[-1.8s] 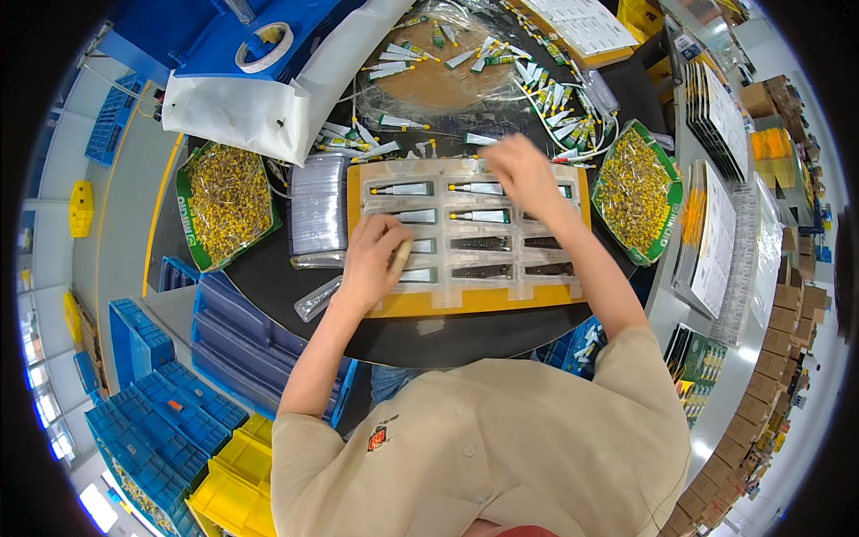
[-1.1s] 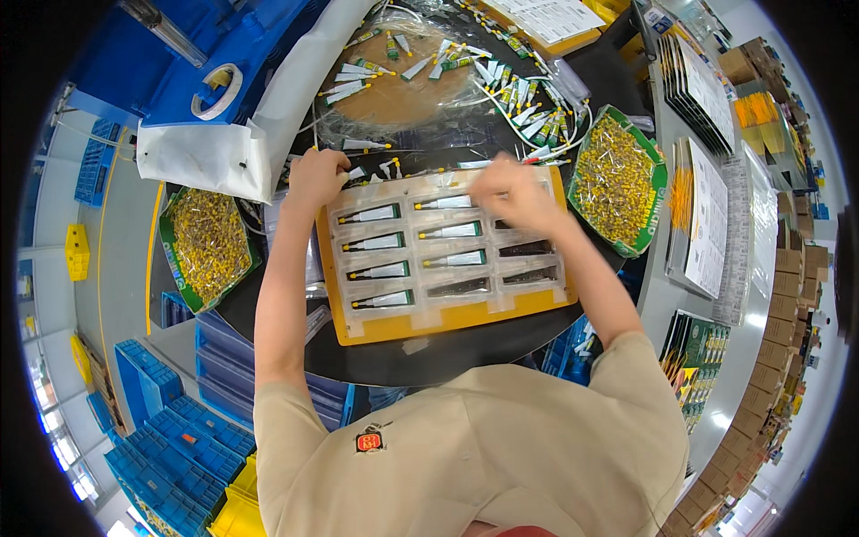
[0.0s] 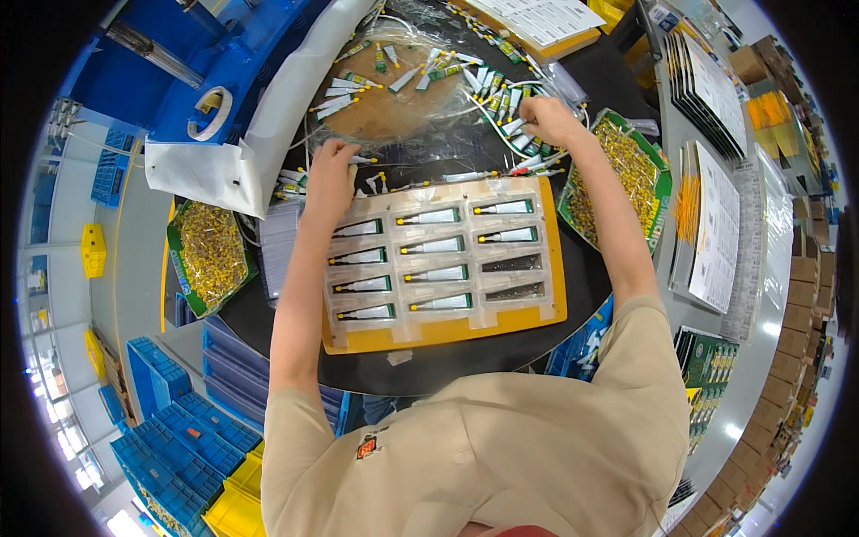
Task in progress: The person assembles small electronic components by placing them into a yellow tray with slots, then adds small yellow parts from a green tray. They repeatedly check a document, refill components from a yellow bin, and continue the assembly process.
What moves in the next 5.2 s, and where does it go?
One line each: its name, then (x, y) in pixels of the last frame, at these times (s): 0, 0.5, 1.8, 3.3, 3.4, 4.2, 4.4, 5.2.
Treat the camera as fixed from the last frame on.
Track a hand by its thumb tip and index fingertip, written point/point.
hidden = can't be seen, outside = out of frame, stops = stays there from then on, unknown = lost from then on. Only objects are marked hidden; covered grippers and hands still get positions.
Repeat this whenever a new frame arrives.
white and green glue tube: (521, 128) (551, 215) (512, 263) stops
white and green glue tube: (360, 160) (437, 237) (517, 290) stops
left hand: (355, 171)/(362, 154) (449, 242)/(446, 231) (384, 250)/(397, 232) (616, 207)/(628, 169) (614, 206)/(622, 175) (443, 241)/(444, 236) (349, 284)/(349, 281) (363, 251)/(365, 242)
right hand: (526, 126)/(522, 118) (532, 219)/(536, 208) (573, 330)/(566, 324) (621, 195)/(620, 185) (627, 193)/(625, 182) (458, 232)/(451, 217) (407, 256)/(406, 246) (436, 216)/(434, 209)

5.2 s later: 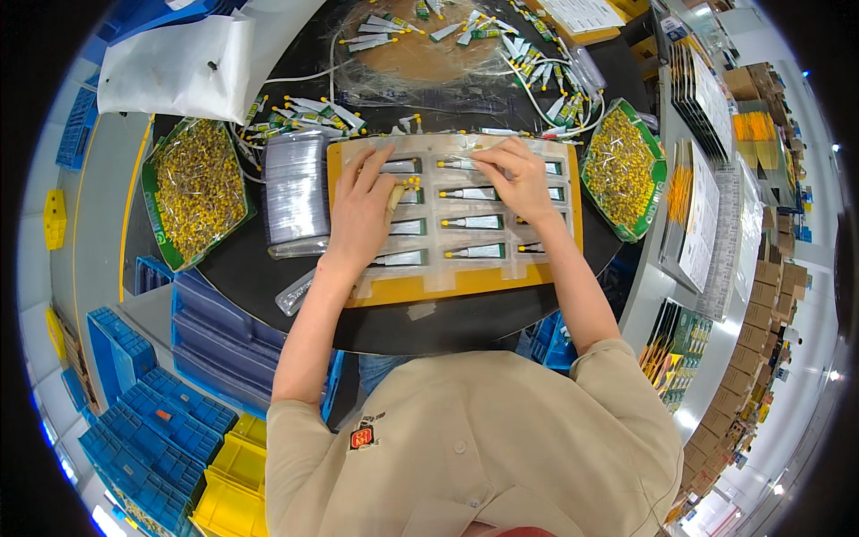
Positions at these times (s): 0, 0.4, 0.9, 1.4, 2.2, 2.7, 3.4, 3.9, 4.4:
left hand: (389, 193)/(394, 183) (426, 205)/(426, 200) (455, 201)/(464, 192) (459, 220)/(464, 208) (384, 196)/(393, 184) (220, 184)/(217, 179) (366, 260)/(376, 245) (400, 252)/(419, 231) (471, 208)/(484, 203)
right hand: (470, 165)/(470, 158) (490, 201)/(489, 190) (543, 174)/(541, 164) (549, 230)/(548, 216) (486, 207)/(489, 199) (499, 238)/(493, 222) (422, 223)/(424, 213) (493, 260)/(494, 251) (557, 249)/(560, 237)

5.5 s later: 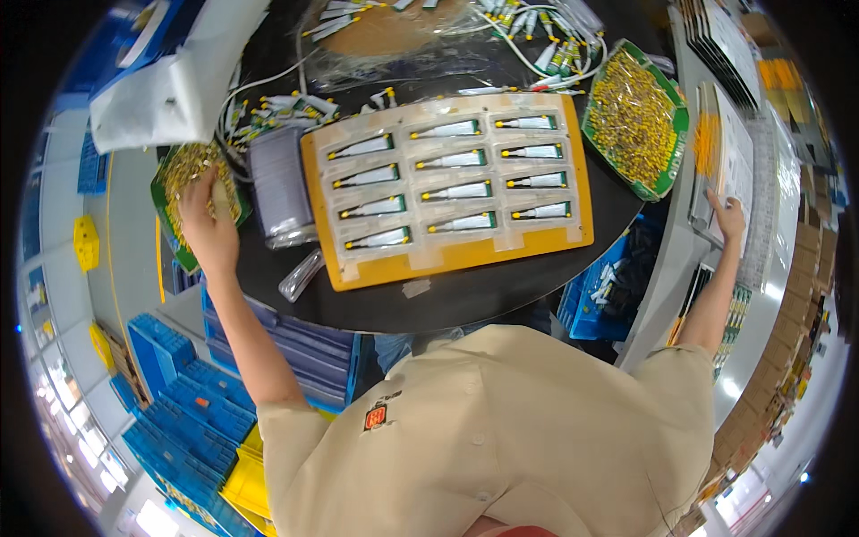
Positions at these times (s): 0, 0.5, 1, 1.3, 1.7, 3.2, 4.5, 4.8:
yellow slotted tray: outside outside outside outside outside outside outside (565, 135)
printed backing card: (729, 161) (746, 145) (699, 165) (649, 141) (577, 128) (465, 199) outside outside
printed backing card: outside outside outside outside outside outside outside (590, 143)
round black turntable: (409, 94) (409, 94) (409, 94) (409, 94) (409, 94) (409, 94) (403, 102) (395, 79)
left hand: (216, 181)/(213, 162) (188, 179)/(183, 168) (402, 229)/(399, 219) (401, 228)/(397, 221) (403, 230)/(401, 223) (206, 202)/(199, 192) (436, 349)/(440, 336) (428, 358)/(430, 344)
right hand: (706, 192)/(730, 199) (753, 216)/(763, 189) (707, 257)/(725, 237) (674, 263)/(693, 233) (675, 267)/(691, 238) (551, 287)/(527, 278) (571, 285)/(557, 289) (587, 134)/(590, 110)

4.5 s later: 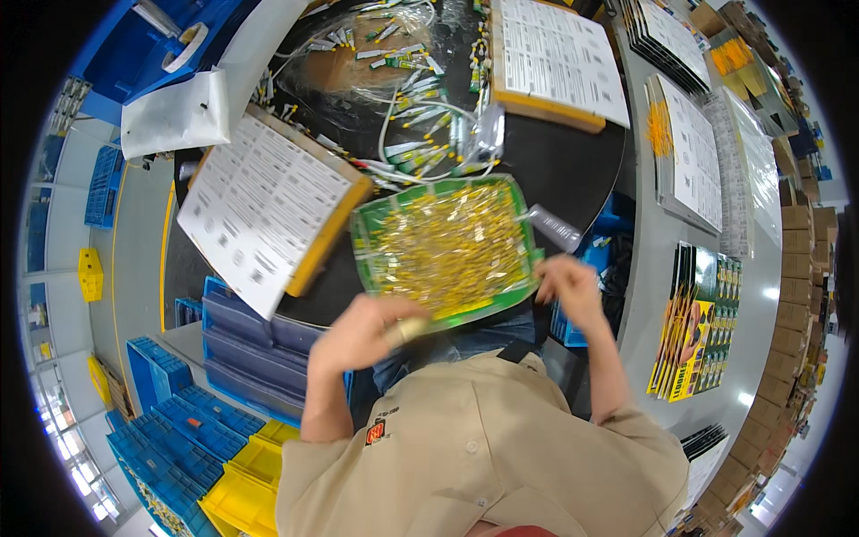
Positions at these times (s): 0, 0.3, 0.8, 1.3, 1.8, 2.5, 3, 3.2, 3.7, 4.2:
yellow slotted tray: (550, 64) (517, 132) (419, 171) stops
printed backing card: (558, 58) (538, 133) (434, 209) (426, 207) (766, 282) hidden hidden hidden hidden hidden
round black turntable: (383, 121) (381, 120) (384, 114) (397, 94) stops
long stack of clear blister shells: hidden hidden hidden hidden hidden (300, 372) (300, 372) (293, 360) (294, 351) (239, 284)
left hand: (418, 327)/(423, 317) (419, 363)/(421, 352) (268, 304)/(286, 304) (358, 316)/(356, 304) (304, 241)/(315, 230) (350, 282)/(352, 273) (346, 348)/(324, 372) (356, 349)/(329, 372) (365, 352)/(316, 364) (327, 316)/(266, 298)
right hand: (547, 268)/(535, 276) (544, 138)/(544, 117) (455, 188)/(449, 157) (359, 249)/(347, 256) (758, 367)/(749, 365) (672, 129)/(674, 122) (283, 349)/(279, 332) (275, 352)/(280, 321) (296, 338)/(280, 314) (266, 244)/(257, 214)

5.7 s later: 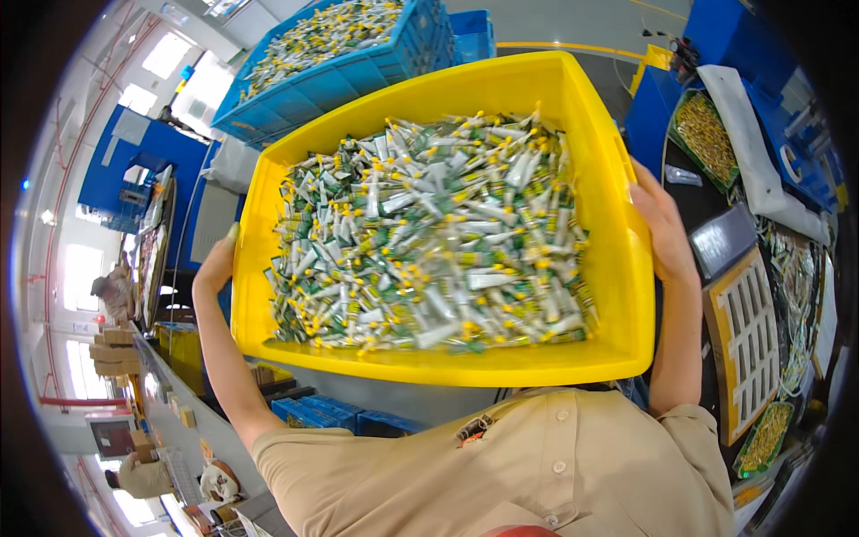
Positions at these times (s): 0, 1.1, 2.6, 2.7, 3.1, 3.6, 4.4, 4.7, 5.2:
yellow bin of tubes: (436, 228) (560, 495) (626, 496) (592, 495) (546, 417) (454, 259) (290, 274) (336, 266) (336, 266)
left hand: (234, 230)/(241, 233) (505, 213)/(556, 236) (614, 250)/(625, 289) (620, 252)/(628, 287) (644, 208)/(646, 211) (354, 111)/(381, 61) (211, 236)/(208, 219) (345, 199)/(370, 182) (717, 293)/(737, 270)

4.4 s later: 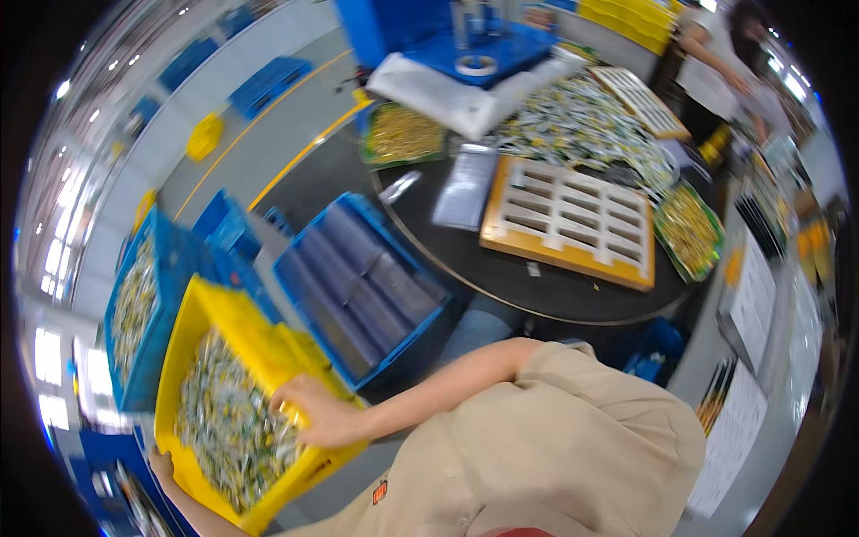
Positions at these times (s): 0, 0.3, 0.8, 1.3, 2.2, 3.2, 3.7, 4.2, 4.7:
yellow bin of tubes: (242, 409) (262, 328) stops
small stack of clear blister shells: hidden hidden hidden hidden (466, 212) (515, 206) (512, 229) (555, 199) (558, 220)
left hand: (162, 444)/(151, 433) (239, 263)/(249, 234) (520, 144)/(516, 122) (558, 130)/(560, 112) (451, 224)/(450, 214) (516, 195)/(509, 202) (519, 217)/(515, 224) (558, 192)/(553, 197) (564, 213)/(559, 218)
right hand: (307, 430)/(280, 407) (416, 270)/(401, 261) (542, 164)/(543, 143) (584, 155)/(581, 126) (496, 221)/(492, 204) (531, 181)/(533, 173) (528, 211)/(527, 203) (576, 171)/(576, 163) (573, 198)/(571, 190)

